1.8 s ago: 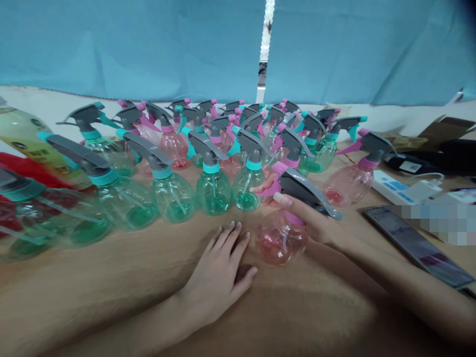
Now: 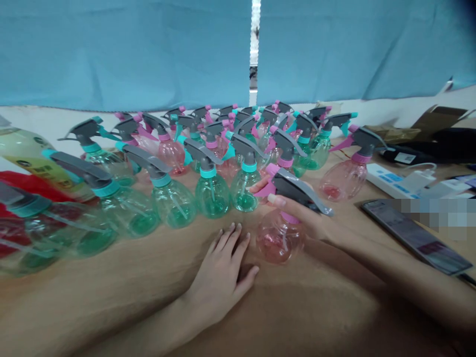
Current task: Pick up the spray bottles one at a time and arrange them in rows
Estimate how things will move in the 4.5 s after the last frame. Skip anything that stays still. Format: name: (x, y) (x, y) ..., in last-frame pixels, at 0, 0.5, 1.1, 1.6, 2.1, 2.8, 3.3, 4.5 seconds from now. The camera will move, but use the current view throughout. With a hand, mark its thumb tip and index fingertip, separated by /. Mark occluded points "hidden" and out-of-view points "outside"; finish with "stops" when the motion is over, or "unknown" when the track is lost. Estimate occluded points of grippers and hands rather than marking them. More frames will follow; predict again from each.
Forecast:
pink spray bottle with grey head: (284, 219) (286, 221) (300, 225) (341, 192) (316, 173) (314, 166) stops
pink spray bottle with grey head: (352, 168) (352, 168) (352, 168) (352, 168) (352, 168) (352, 168) (352, 168) (303, 217)
right hand: (267, 198)/(254, 189) (267, 198)/(282, 212) (287, 238)/(284, 208) (337, 196)/(340, 189) (310, 170)/(316, 161) (321, 173)/(329, 150) (368, 165)/(375, 153) (308, 221)/(309, 205)

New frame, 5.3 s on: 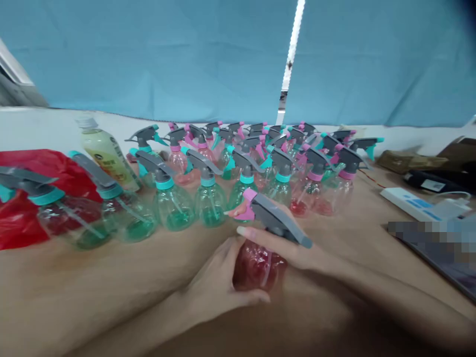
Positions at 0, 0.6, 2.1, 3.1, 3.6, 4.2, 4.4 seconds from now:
pink spray bottle with grey head: (264, 244) (269, 230) (266, 227) stops
left hand: (269, 298)/(257, 236) (246, 272)/(244, 238) stops
right hand: (242, 234)/(239, 220) (251, 219)/(247, 212) (250, 226)/(241, 206) (252, 222)/(247, 215) (253, 218)/(258, 226) (250, 226)/(239, 218) (250, 225)/(236, 208)

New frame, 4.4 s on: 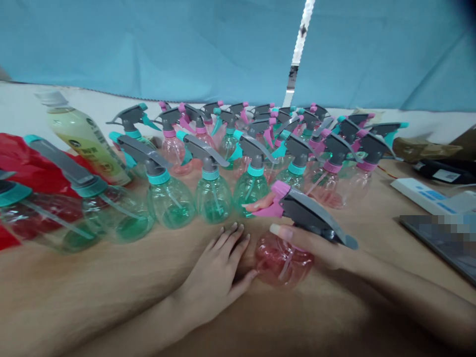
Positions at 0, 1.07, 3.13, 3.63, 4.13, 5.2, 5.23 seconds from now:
right hand: (269, 230)/(249, 208) (269, 231)/(256, 216) unknown

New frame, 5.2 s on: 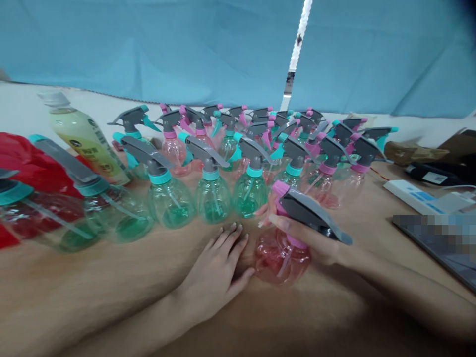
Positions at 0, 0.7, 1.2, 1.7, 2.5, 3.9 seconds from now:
right hand: (270, 221)/(264, 225) (269, 227)/(258, 207) (269, 228)/(257, 209) (269, 228)/(258, 209) (270, 223)/(259, 213) (288, 266)/(287, 224)

